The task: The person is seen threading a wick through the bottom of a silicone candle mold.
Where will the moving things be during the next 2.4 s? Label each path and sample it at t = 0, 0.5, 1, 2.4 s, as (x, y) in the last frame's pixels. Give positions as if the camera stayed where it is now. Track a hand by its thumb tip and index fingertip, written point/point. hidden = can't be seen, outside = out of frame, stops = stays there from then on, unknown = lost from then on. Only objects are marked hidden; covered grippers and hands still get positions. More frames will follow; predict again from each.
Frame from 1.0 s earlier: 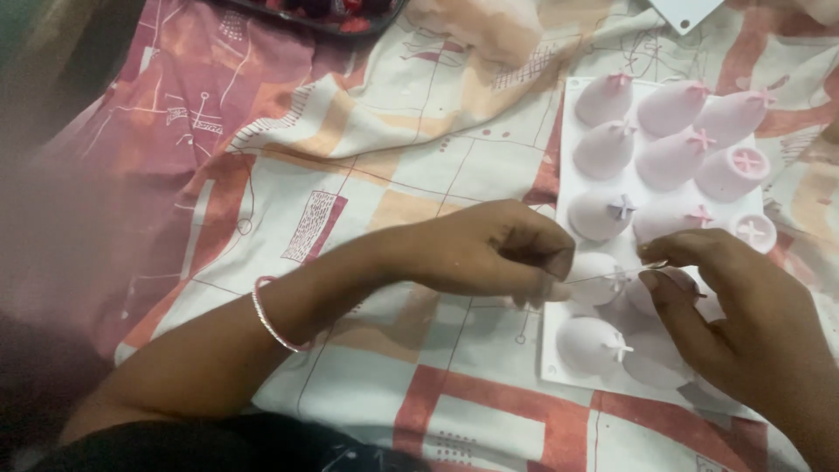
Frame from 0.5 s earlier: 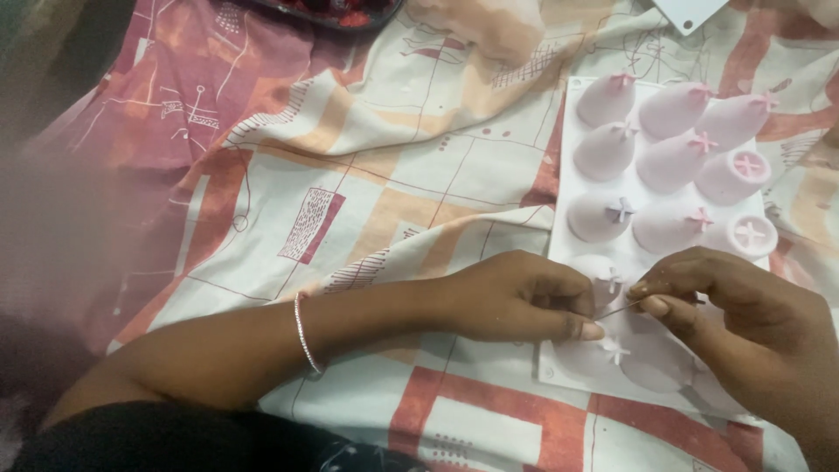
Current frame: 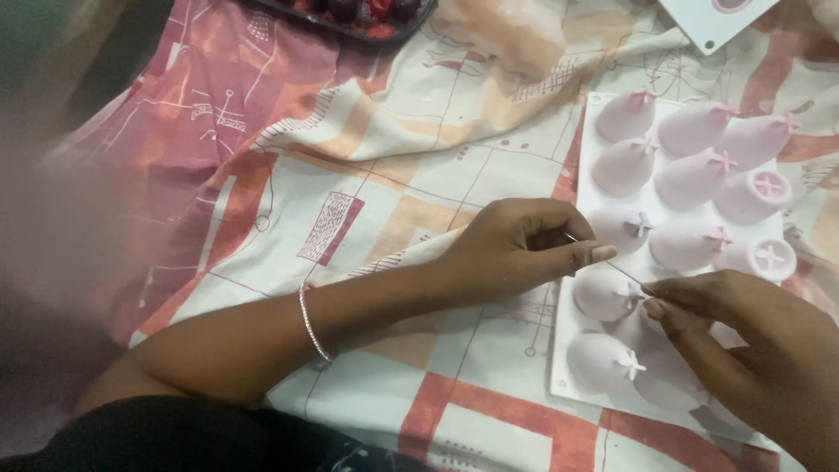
thin metal wicking needle: (613, 266) (652, 262) (651, 259) (646, 255)
left hand: (600, 258)/(590, 265) (595, 258)/(584, 263) (562, 267)/(582, 258) (590, 283)/(583, 271)
right hand: (659, 314)/(658, 293) (707, 271)/(709, 275) (727, 274)/(721, 265) outside

